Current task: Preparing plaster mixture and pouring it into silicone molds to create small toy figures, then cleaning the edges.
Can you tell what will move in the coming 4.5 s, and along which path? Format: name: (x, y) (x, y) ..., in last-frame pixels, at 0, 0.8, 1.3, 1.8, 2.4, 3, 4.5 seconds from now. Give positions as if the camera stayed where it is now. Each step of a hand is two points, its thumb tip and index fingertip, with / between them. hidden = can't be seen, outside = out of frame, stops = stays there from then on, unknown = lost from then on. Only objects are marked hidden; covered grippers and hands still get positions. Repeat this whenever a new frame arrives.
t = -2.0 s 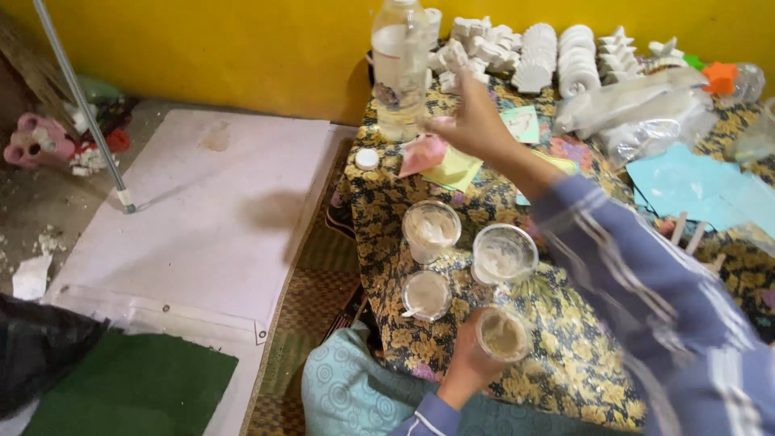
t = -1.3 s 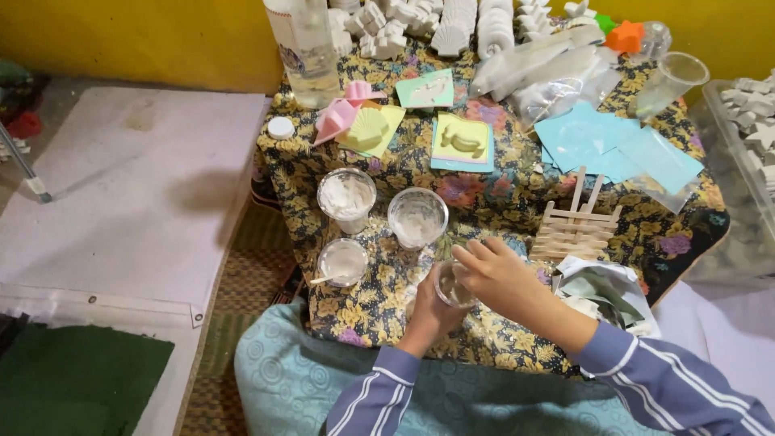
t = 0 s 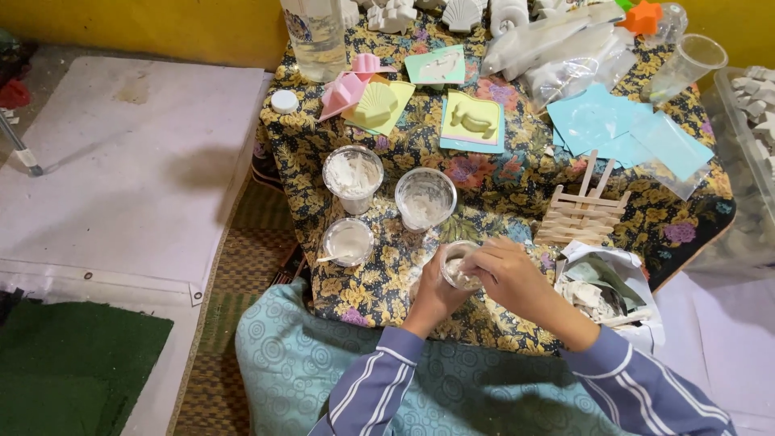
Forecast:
clear plastic cup of wet plaster mix: (461, 266) (464, 267) (466, 266) (469, 271) (464, 270) (467, 270) (443, 263)
plaster-coated stirring stick: (463, 269) (469, 265) (466, 265) (479, 279) (465, 268) (474, 269) hidden
left hand: (486, 283)/(464, 255) (488, 286)/(467, 254) (490, 287)/(468, 252) (494, 300)/(465, 251) (488, 286)/(463, 253) (492, 289)/(466, 247) (455, 270)/(454, 267)
right hand: (468, 267)/(473, 276) (475, 261)/(481, 269) (484, 259)/(484, 269) (489, 272)/(495, 284) (489, 269)/(484, 276) (487, 277)/(487, 278) (426, 263)/(430, 245)

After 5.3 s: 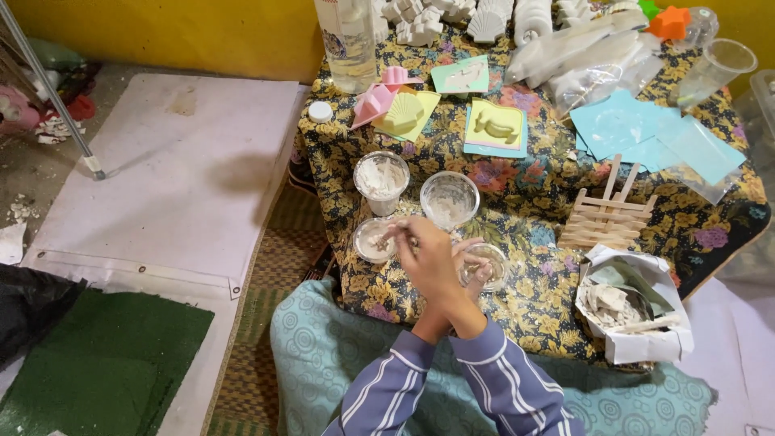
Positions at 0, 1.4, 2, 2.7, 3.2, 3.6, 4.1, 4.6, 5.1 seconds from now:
plaster-coated stirring stick: (477, 260) hidden (465, 263) (467, 265) (461, 270) (481, 258) (478, 253) (477, 251) hidden
small pale stirring spoon: (394, 237) (484, 260) (525, 271) (507, 270) (527, 266) (510, 284) (497, 278) (490, 273) (480, 280)
left hand: (488, 259)/(486, 257) (485, 246)/(482, 248) (481, 262)/(484, 258) (476, 281)/(486, 289) (478, 269)/(479, 271) (487, 247)/(482, 249) (482, 242)/(476, 250) stops
right hand: (398, 227)/(393, 230) (488, 261)/(480, 267) (530, 270)/(535, 274) (510, 265)/(511, 269) (539, 273)/(540, 270) (515, 277)/(511, 288) (509, 275)/(500, 284) (504, 268)/(496, 282) (492, 263)/(484, 273)

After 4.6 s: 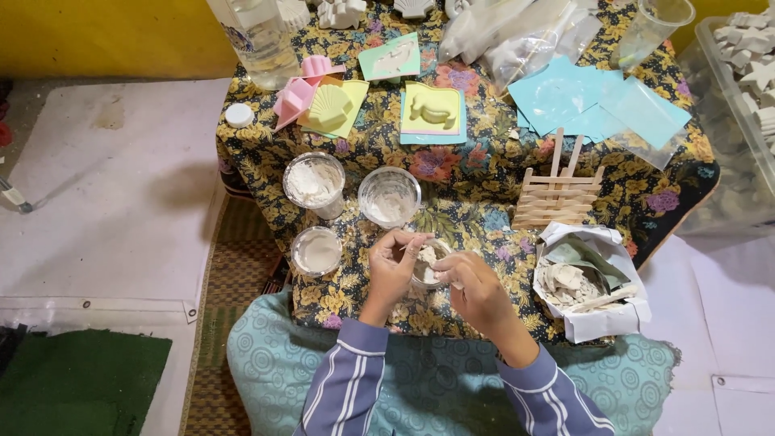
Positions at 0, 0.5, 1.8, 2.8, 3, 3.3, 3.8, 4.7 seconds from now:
plaster-coated stirring stick: (423, 251) hidden (426, 252) (440, 257) stops
small pale stirring spoon: (440, 271) (433, 278) (461, 273) (467, 291) (470, 285) (469, 268) (465, 273) (458, 275)
left hand: (422, 236)/(420, 246) (426, 237)/(421, 249) (431, 244)/(421, 244) (434, 251)/(430, 248) (434, 245)/(434, 244) (438, 244)/(435, 239) stops
right hand: (450, 267)/(443, 283) (441, 260)/(434, 272) (468, 274)/(462, 283) (478, 310)/(475, 315) (482, 292)/(478, 298) (478, 265)/(477, 278) (468, 271)/(466, 285) (463, 276)/(453, 286)

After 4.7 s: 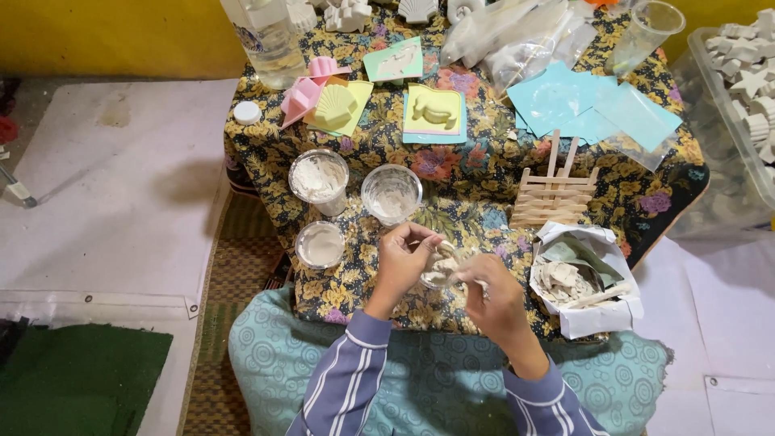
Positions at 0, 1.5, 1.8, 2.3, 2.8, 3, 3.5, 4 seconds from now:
plaster-coated stirring stick: (442, 249) (409, 276) hidden hidden hidden hidden (445, 262) hidden
small pale stirring spoon: (459, 272) (488, 252) (417, 221) (361, 244) (312, 264) stops
left hand: (439, 237)/(434, 236) (442, 299)/(414, 245) (454, 306)/(420, 250) (439, 293)/(425, 258) (460, 283)/(448, 254) stops
right hand: (464, 273)/(454, 282) (503, 240)/(515, 241) (426, 202)/(438, 203) (343, 257)/(339, 221) (442, 277)/(431, 276) (442, 280)/(429, 270) (455, 271)/(451, 260) (455, 273)/(445, 273)

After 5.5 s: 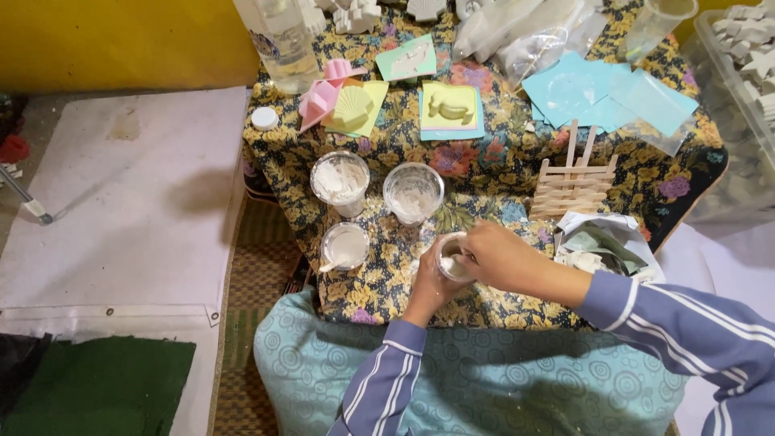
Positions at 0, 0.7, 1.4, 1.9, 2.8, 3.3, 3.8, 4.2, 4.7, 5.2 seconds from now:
left hand: (484, 275)/(461, 244) (483, 276)/(459, 245) (481, 273)/(459, 241) (487, 275)/(460, 245) (478, 280)/(462, 240) (484, 277)/(465, 245) (480, 279)/(457, 235) (477, 272)/(443, 235) (489, 279)/(458, 243) (483, 276)/(453, 242)
right hand: (461, 260)/(472, 264) (471, 263)/(470, 260) (468, 253)/(467, 255) (469, 257)/(481, 257) (474, 257)/(469, 259) (466, 268)/(481, 272) (468, 267)/(458, 261) (486, 253)/(472, 258) (472, 263)/(463, 259) (472, 258)/(463, 256)

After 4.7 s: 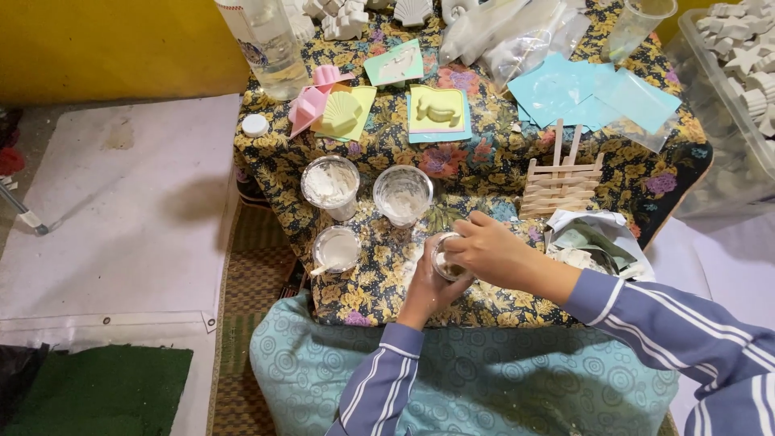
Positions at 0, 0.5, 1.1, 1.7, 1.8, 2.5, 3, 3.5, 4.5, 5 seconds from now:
left hand: (480, 277)/(450, 242) (476, 274)/(445, 242) (480, 279)/(450, 238) (470, 279)/(450, 242) (469, 276)/(446, 244) (478, 273)/(442, 240) (468, 270)/(443, 241) (468, 275)/(446, 237) (485, 270)/(460, 244) (485, 276)/(459, 227)
right hand: (464, 262)/(455, 258) (464, 256)/(455, 255) (462, 253)/(474, 257) (470, 257)/(467, 254) (462, 255)/(460, 254) (459, 252)/(474, 256) (470, 255)/(468, 251) (470, 251)/(460, 253) (473, 260)/(477, 257) (481, 249)/(475, 251)

